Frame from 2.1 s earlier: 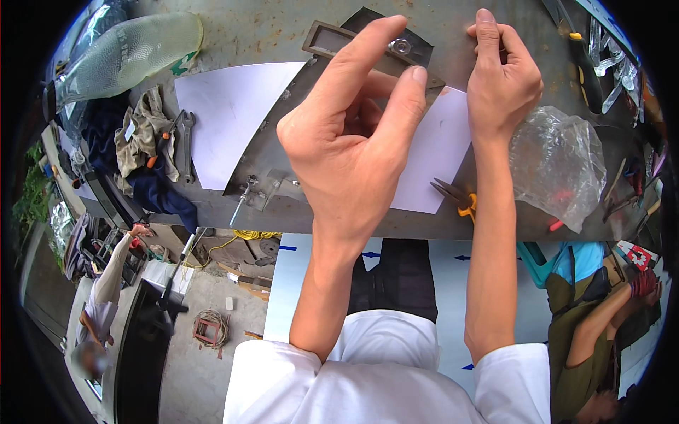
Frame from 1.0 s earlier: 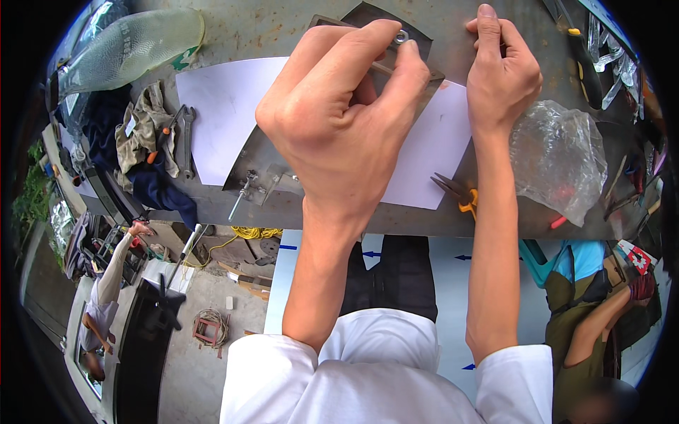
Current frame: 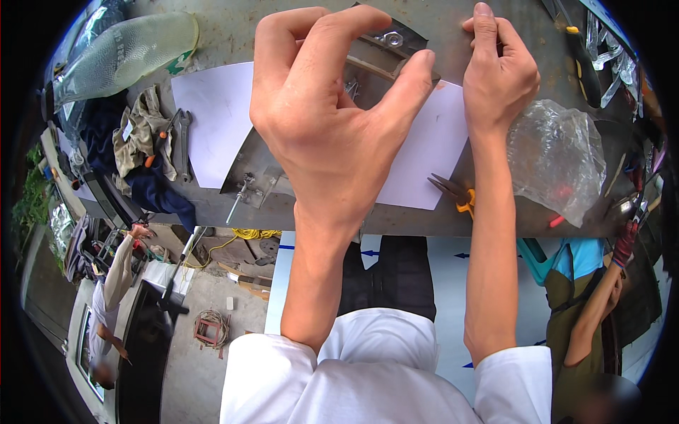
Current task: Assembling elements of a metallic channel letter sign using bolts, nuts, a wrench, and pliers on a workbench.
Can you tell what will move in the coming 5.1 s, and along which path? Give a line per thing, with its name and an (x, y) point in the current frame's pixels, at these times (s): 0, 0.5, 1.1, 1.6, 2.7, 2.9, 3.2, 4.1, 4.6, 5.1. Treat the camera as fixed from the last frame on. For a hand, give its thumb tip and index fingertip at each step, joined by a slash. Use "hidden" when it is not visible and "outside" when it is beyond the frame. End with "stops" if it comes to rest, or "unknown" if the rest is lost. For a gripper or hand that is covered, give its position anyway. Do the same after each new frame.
left hand: (406, 58)/(389, 31) (406, 55)/(392, 26) (397, 54)/(383, 27) (401, 52)/(377, 23) (382, 61)/(363, 21) (384, 55)/(360, 18) (350, 50)/(314, 25) (427, 104)/(395, 30) (412, 114)/(378, 33) (374, 93)/(324, 17)
right hand: outside/(479, 26) (486, 4)/(476, 33) (484, 3)/(477, 36) (484, 2)/(477, 36) (480, 3)/(476, 34) (481, 3)/(475, 34) (481, 4)/(477, 34) (478, 5)/(474, 33) (477, 9)/(474, 34) (480, 12)/(468, 31)

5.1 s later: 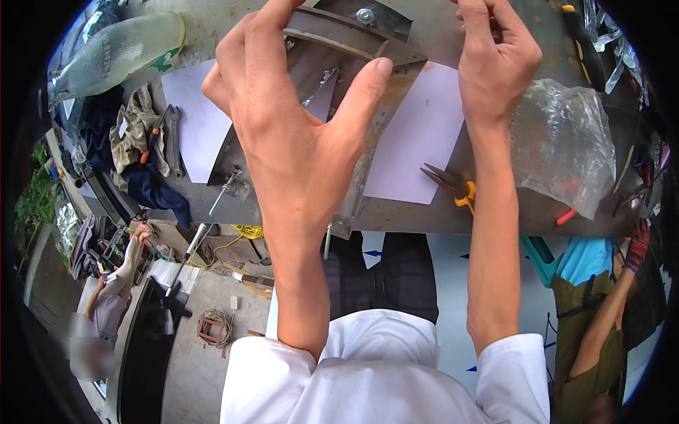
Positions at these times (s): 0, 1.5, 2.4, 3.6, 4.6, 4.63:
small silver nut: (365, 17) (380, 13) (388, 14) (401, 15) (390, 19) (390, 18)
left hand: (353, 76)/(293, 2) (370, 70)/(319, 1) (371, 73)/(320, 4) (377, 71)/(323, 4) stops
right hand: outside/(455, 11) (556, 85)/outside (525, 48)/(482, 1) (536, 35)/(473, 6) (566, 52)/(461, 12) (557, 47)/(452, 11)

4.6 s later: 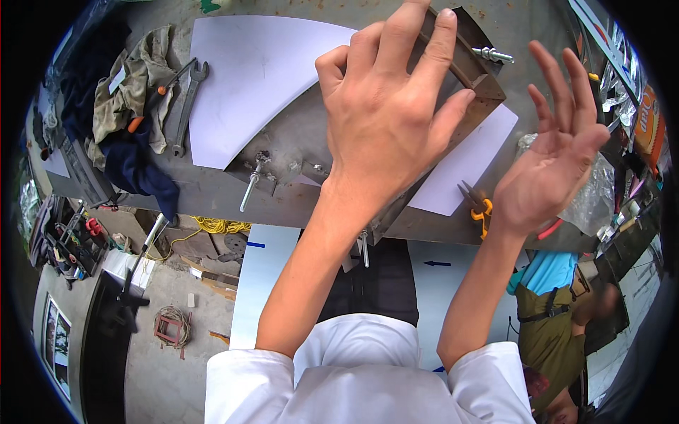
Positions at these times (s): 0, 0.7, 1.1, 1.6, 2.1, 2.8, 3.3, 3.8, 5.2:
small silver nut: (489, 54) (489, 55) (485, 54) (487, 53) (485, 53) (488, 52) (485, 53) (483, 52) (475, 51)
left hand: (455, 86)/(443, 10) (456, 95)/(442, 19) (456, 95)/(444, 18) (444, 97)/(438, 27) (454, 100)/(447, 22) (451, 102)/(442, 27) (452, 98)/(441, 26) (455, 87)/(447, 11) (440, 72)/(434, 16)
right hand: (613, 141)/(537, 71) (605, 121)/(532, 60) (602, 125)/(525, 59) (600, 114)/(516, 56) (596, 124)/(529, 58) (604, 126)/(524, 44) (593, 116)/(533, 56) (561, 90)/(532, 52) (525, 78)/(528, 39)

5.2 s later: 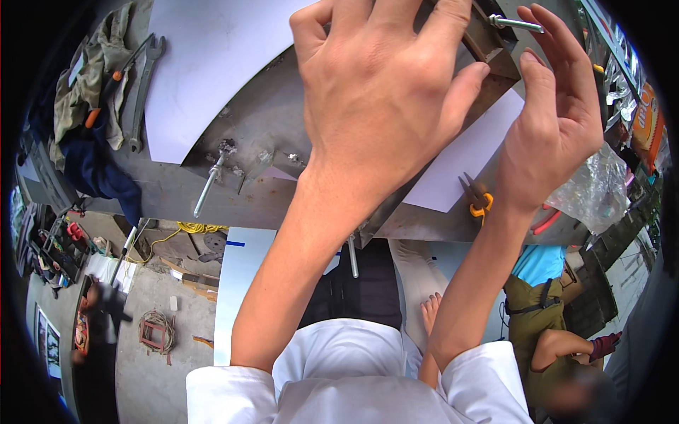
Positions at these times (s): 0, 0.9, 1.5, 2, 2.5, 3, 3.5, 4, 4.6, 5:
L-shaped rusty metal channel piece: (496, 68) (484, 76) (490, 72) (513, 108) (283, 343) (251, 227) (252, 206) (200, 361) (421, 68) (424, 48)
left hand: (444, 41)/outside (206, 201)/(159, 168) outside outside (81, 273)/(83, 230) (180, 177)/(178, 159) (184, 145)/(182, 129) (108, 305)/(93, 262) outside outside
right hand: (540, 56)/(543, 15) (514, 35)/(514, 11) (465, 59)/(496, 30) (503, 95)/(521, 65) (317, 279)/(298, 268) (254, 224)/(253, 188) (252, 202)/(254, 156) (216, 353)/(229, 348) (515, 62)/(511, 18) (509, 59)/(507, 10)

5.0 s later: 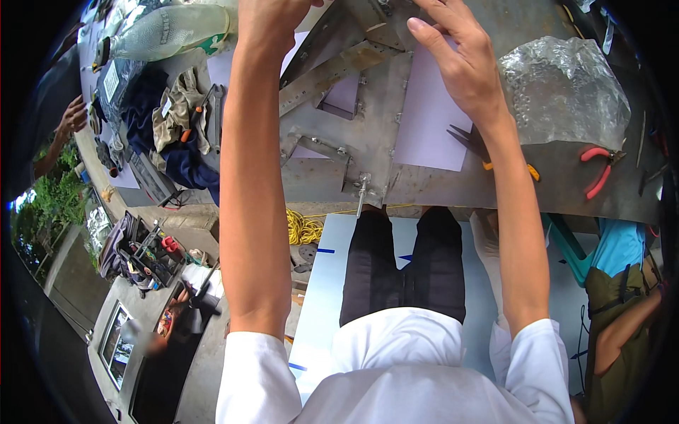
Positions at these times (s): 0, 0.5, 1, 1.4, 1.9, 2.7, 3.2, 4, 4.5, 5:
L-shaped rusty metal channel piece: (384, 42) (388, 46) (388, 45) (393, 45) (397, 44) (401, 46) (399, 46) (398, 47) (407, 47) (398, 48)
small silver nut: (386, 2) (386, 2) (386, 2) (386, 2) (386, 2) (386, 2) (394, 1) (395, 4) (400, 4) (406, 4)
right hand: (416, 18)/outside (412, 31)/outside (403, 33)/(400, 3) (409, 37)/outside (423, 34)/outside (421, 22)/outside (430, 21)/outside (421, 15)/outside (427, 14)/outside (443, 23)/outside

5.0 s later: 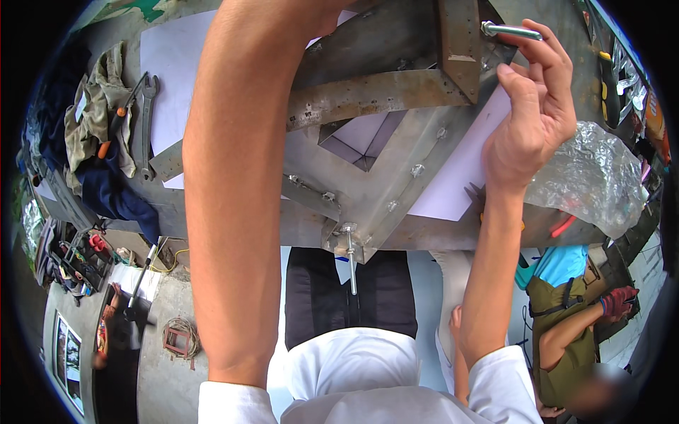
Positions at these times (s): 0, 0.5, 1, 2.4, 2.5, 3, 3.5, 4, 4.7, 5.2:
L-shaped rusty metal channel piece: (456, 81) (457, 80) (457, 80) (458, 83) (458, 83) (453, 84) (462, 86) (461, 84) (461, 96) (471, 100)
left hand: outside outside outside outside outside outside outside outside (443, 66)/outside (426, 87)/outside
right hand: (507, 66)/(509, 26) (502, 69)/(502, 21) (495, 55)/(503, 21) (476, 40)/(493, 23) (475, 41)/(493, 24) (481, 36)/(499, 18) (489, 52)/(493, 27) (490, 47)/(493, 19) (480, 42)/(489, 22) (481, 43)/(482, 9)

